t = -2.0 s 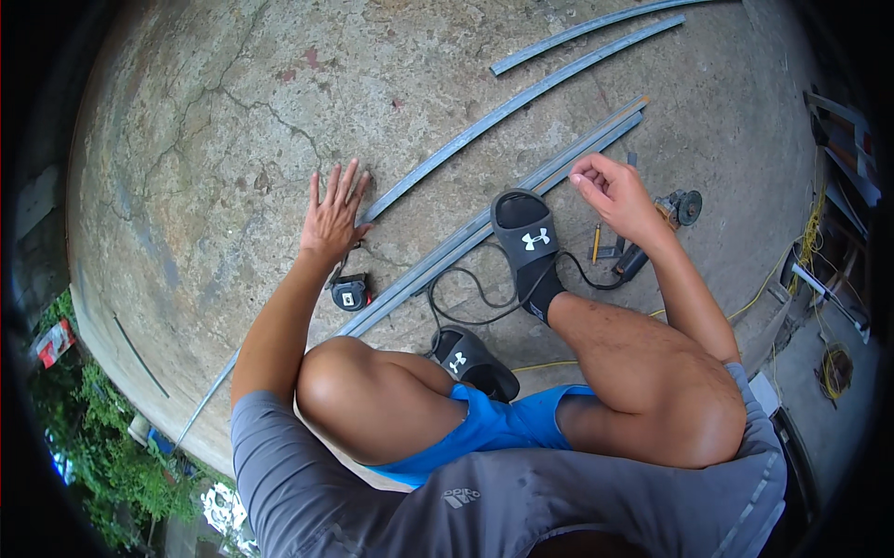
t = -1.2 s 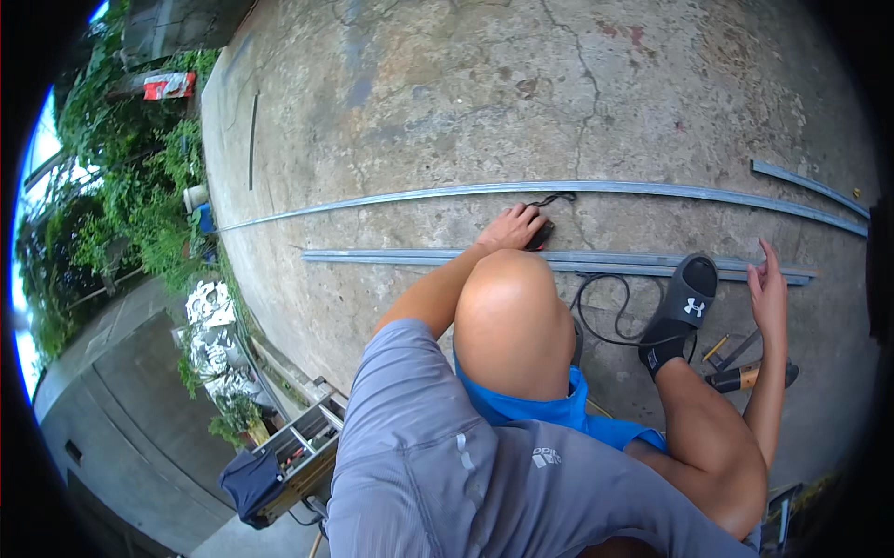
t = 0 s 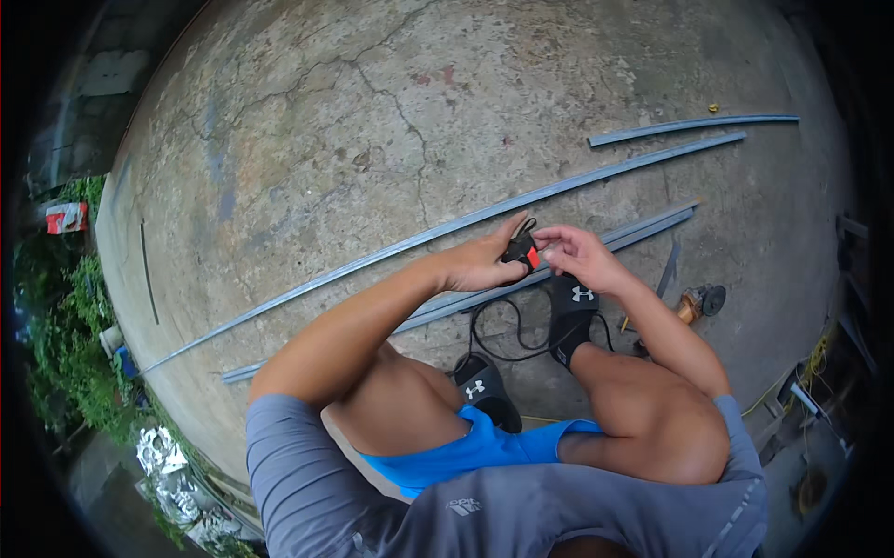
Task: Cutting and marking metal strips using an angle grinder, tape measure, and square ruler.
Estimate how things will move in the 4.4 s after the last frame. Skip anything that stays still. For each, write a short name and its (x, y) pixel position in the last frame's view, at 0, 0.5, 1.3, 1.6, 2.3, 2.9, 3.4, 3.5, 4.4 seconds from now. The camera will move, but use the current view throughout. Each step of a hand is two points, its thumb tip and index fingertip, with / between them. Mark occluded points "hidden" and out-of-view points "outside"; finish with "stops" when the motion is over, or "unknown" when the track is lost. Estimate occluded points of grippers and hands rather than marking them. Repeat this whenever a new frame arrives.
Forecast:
black and red tape measure: (521, 252) (493, 256) (500, 253) (472, 248) (456, 237) (369, 265) (365, 268) (374, 268) (531, 216)
left hand: (526, 272)/(520, 212) (495, 263)/(490, 228) (504, 250)/(500, 234) (476, 242)/(475, 233) (463, 231)/(461, 227) (380, 263)/(378, 250) (377, 275)/(375, 254) (382, 277)/(381, 257) (533, 218)/(526, 204)
right hand: (543, 255)/(534, 238) (640, 178)/(637, 175) (686, 168)/(679, 175) (671, 174)/(658, 181) (629, 203)/(623, 209) (555, 211)/(548, 189) (537, 194)/(535, 191) (551, 190)/(547, 188) (662, 226)/(677, 204)

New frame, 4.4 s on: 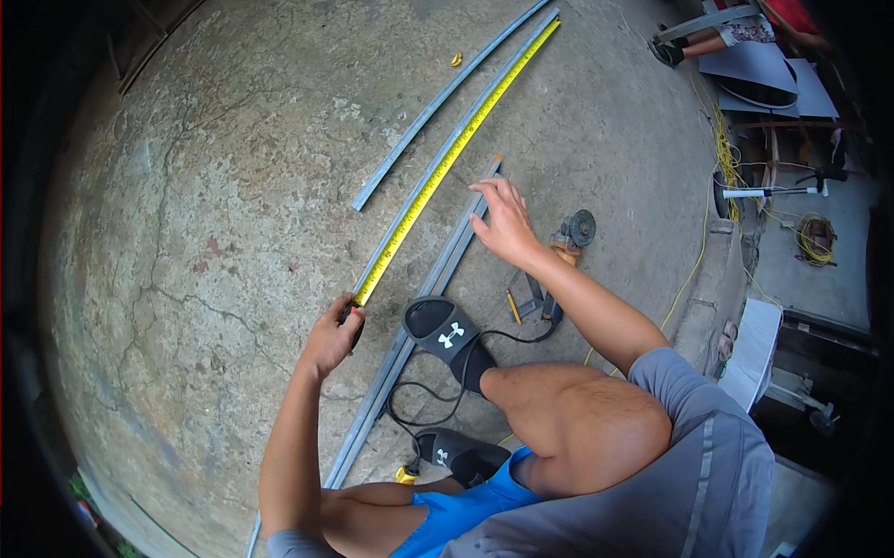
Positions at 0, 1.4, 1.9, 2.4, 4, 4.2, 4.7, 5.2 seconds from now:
black and red tape measure: (351, 321) (318, 382) (327, 377) (323, 367) stops
yellow pencil: (513, 306) (513, 306) (513, 304) (403, 249) (362, 276) stops
left hand: (360, 312)/(351, 298) (331, 371)/(318, 354) (340, 370)/(317, 352) stops
right hand: (476, 216)/(475, 186) (506, 250)/(513, 242) (515, 303)/(523, 290) (401, 257)/(402, 248) (361, 282)/(361, 277) (361, 282)/(362, 277) unknown

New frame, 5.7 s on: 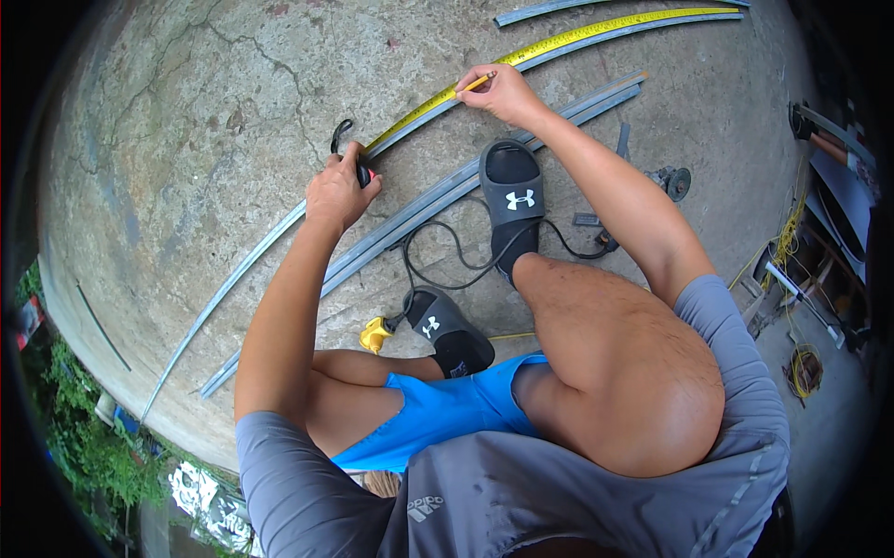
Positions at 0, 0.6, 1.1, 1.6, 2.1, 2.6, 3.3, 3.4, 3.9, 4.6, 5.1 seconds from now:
black and red tape measure: (360, 170) (319, 127) (379, 112) (365, 101) (300, 148) (269, 189) (305, 296) stops
yellow pencil: (475, 84) (599, 126) (611, 153) (608, 161) (611, 184) (610, 181) (612, 186) (612, 185) (608, 183) (592, 106) (522, 73)
steel square ruler: (623, 144) (623, 144) (623, 144) (623, 144) (623, 144) (623, 144) (623, 144) (623, 144) (629, 154) (634, 84) (416, 77)
left hand: (376, 179)/(356, 152) (337, 131)/(310, 81) (389, 105)/(375, 67) (384, 75)/(356, 57) (309, 135)/(290, 98) (274, 179)/(258, 138) (315, 300)/(285, 262) (323, 300)/(294, 263) (241, 220)/(224, 193) (519, 201)/(513, 141) (430, 151)/(421, 127)
right hand: (460, 94)/(461, 92) (585, 123)/(583, 123) (606, 152)/(596, 146) (605, 166)/(597, 161) (606, 189)/(605, 183) (609, 191)/(608, 183) (600, 197)/(615, 188) (601, 196)/(617, 186) (599, 194)/(611, 188) (579, 112)/(589, 116) (509, 76)/(496, 87)

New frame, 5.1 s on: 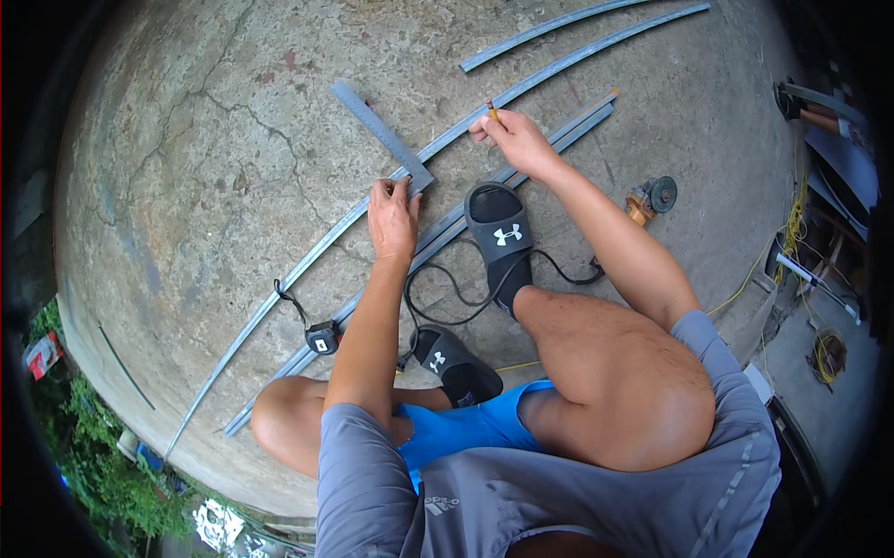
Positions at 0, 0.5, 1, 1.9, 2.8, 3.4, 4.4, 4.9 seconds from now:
yellow pencil: (493, 113) (479, 128) (453, 143) (448, 154) (446, 153) (449, 152) (462, 158) (492, 123)
steel square ruler: (387, 137) (392, 125) (390, 123) (390, 122) (388, 122) hidden (405, 134) (434, 95)
left hand: (419, 198)/(409, 175) (422, 190)/(418, 167) (414, 190)/(426, 159) stops
right hand: (480, 118)/(472, 129) (469, 124)/(465, 135) (450, 148)/(443, 136) (446, 159)/(434, 142) (444, 160)/(432, 143) (447, 161)/(436, 145) (451, 157)/(451, 163) (474, 125)/(481, 125)

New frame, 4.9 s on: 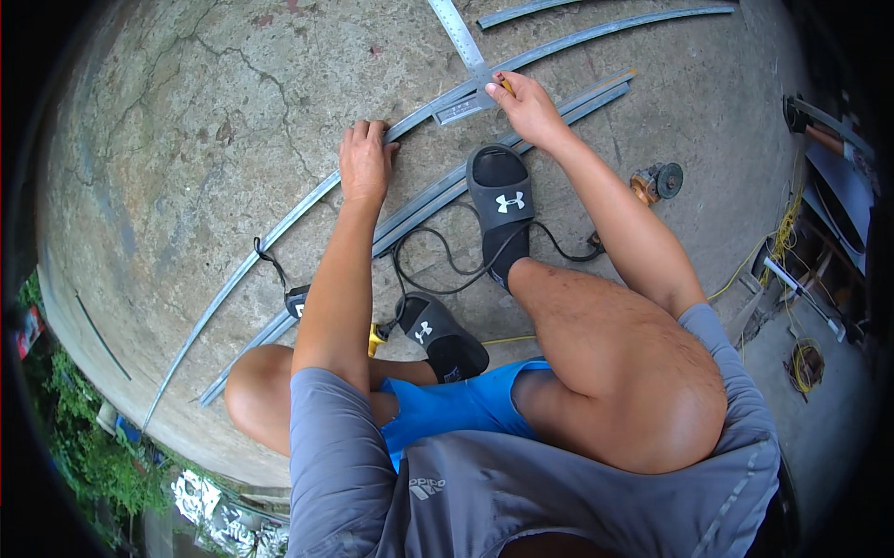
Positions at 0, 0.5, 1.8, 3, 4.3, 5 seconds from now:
yellow pencil: (506, 85) (499, 96) (452, 114) (461, 112) (459, 114) (467, 105)
steel square ruler: (462, 40) (448, 56) (393, 73) stops
left hand: (396, 145)/(385, 125) (387, 134)/(386, 123) (416, 143)/(420, 109) stops
right hand: (488, 85)/(493, 86) (483, 97)/(487, 96) (433, 126)/(431, 123) (447, 113)/(448, 118) (455, 116)/(444, 103) (461, 108)/(458, 109)

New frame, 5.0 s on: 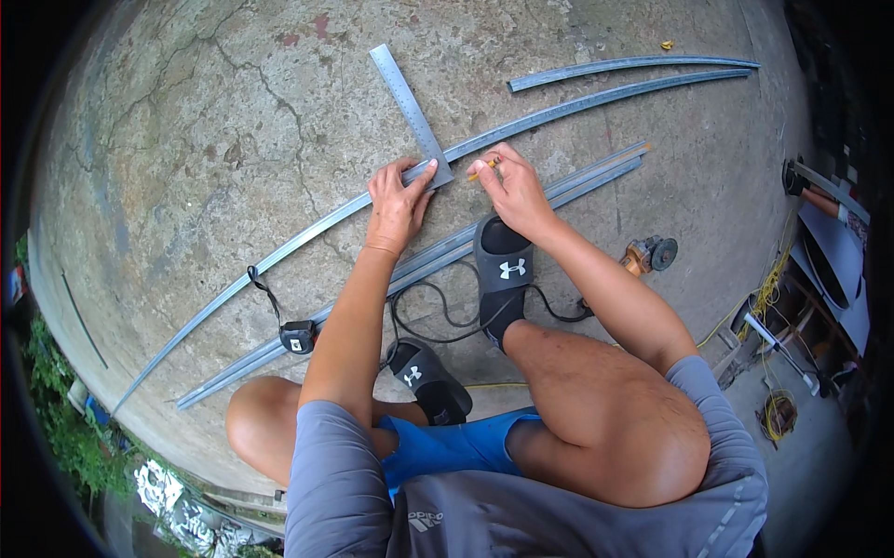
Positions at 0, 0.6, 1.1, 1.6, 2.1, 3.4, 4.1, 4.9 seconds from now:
yellow pencil: (483, 169) (495, 174) (522, 184) (511, 191) (507, 185) (460, 177) (462, 173) (479, 167)
steel square ruler: (415, 116) (460, 109) (487, 110) (465, 117) (463, 122) (409, 119) (414, 117) (416, 115)
left hand: (426, 195)/(435, 164) (449, 204)/(446, 172) (395, 189)/(389, 178) (399, 199)/(395, 189) (395, 192)/(395, 182) (424, 200)/(433, 166) stops
right hand: (477, 172)/(473, 170) (472, 184)/(472, 177) (500, 186)/(501, 182) (488, 197)/(494, 193) (483, 194)/(488, 187) (439, 185)/(441, 185) (442, 182)/(439, 182) (460, 163)/(460, 175)

